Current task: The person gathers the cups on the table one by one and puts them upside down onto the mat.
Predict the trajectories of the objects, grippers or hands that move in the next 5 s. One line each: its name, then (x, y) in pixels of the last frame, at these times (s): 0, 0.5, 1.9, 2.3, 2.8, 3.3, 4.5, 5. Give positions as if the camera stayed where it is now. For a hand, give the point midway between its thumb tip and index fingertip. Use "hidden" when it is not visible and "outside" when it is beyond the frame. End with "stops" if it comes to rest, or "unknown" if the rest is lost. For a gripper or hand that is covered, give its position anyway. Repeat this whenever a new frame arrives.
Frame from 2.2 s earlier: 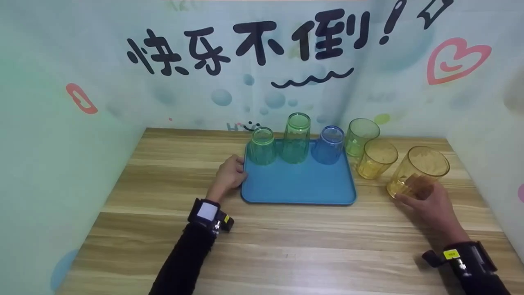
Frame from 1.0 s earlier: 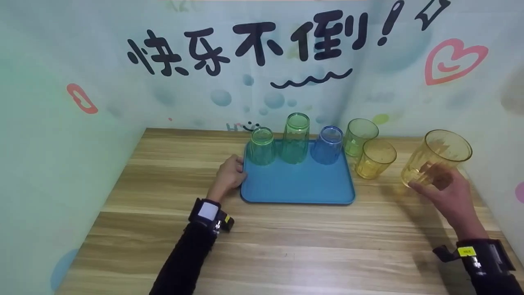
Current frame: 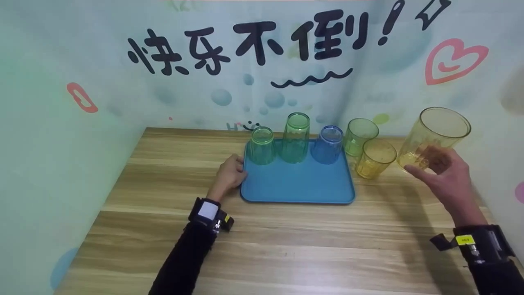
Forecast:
tall yellow cup: (433, 139) (420, 134) (380, 135) (369, 135) (359, 136) (355, 132) (340, 146) (339, 152)
right hand: (413, 154) (402, 147) (374, 149) (367, 148) (359, 149) (358, 146) (356, 142) (356, 139)

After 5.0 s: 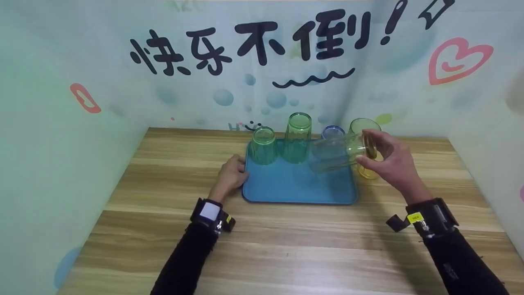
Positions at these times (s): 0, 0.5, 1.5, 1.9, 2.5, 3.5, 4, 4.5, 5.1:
tall yellow cup: (341, 152) (343, 158) (345, 164) (342, 164) stops
right hand: (358, 139) (356, 139) (354, 141) (348, 143) (344, 146) (365, 135) (385, 129) (391, 129) (395, 135)

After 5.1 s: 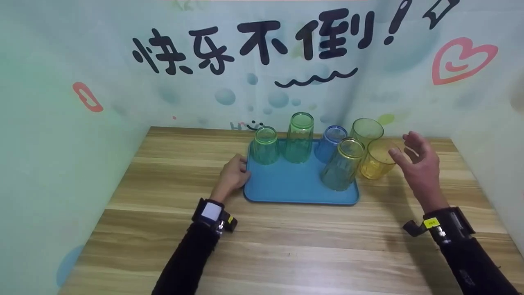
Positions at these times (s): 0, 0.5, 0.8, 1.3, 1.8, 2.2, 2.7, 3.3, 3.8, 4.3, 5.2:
right hand: (398, 135) (392, 145) (391, 149) (386, 154) (381, 155) (375, 157) stops

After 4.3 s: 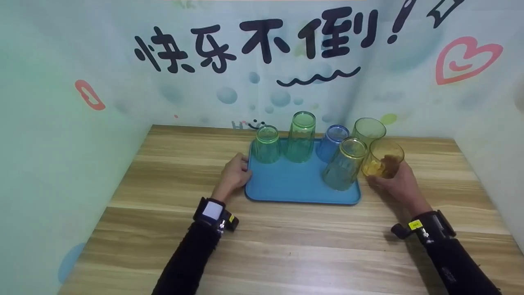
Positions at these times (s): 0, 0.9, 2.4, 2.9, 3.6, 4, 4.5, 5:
short yellow cup: (383, 160) (385, 160) (390, 155) (395, 148) (397, 138) (398, 132) (396, 126) (386, 121)
right hand: (376, 161) (377, 161) (381, 155) (384, 149) (384, 140) (387, 135) (383, 129) (373, 125)

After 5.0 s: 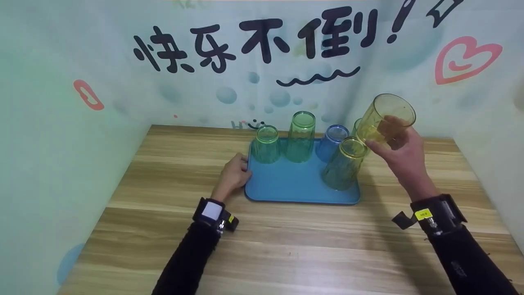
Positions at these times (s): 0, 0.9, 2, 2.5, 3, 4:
short yellow cup: (386, 120) (363, 121) (341, 126) (327, 131) (320, 134) (311, 146)
right hand: (373, 124) (354, 124) (339, 129) (330, 134) (326, 137) (317, 147)

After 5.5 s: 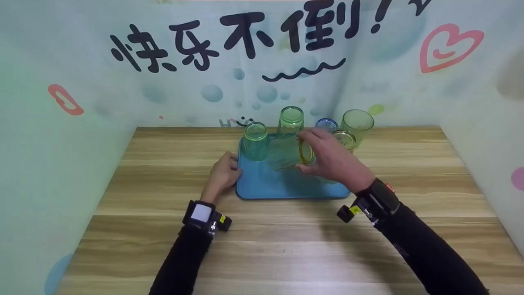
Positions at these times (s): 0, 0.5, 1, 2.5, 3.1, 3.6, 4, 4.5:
short yellow cup: (289, 152) (289, 157) (289, 164) stops
right hand: (295, 147) (290, 149) (287, 150) (285, 148) (304, 123) (341, 100) (360, 97) (370, 109)

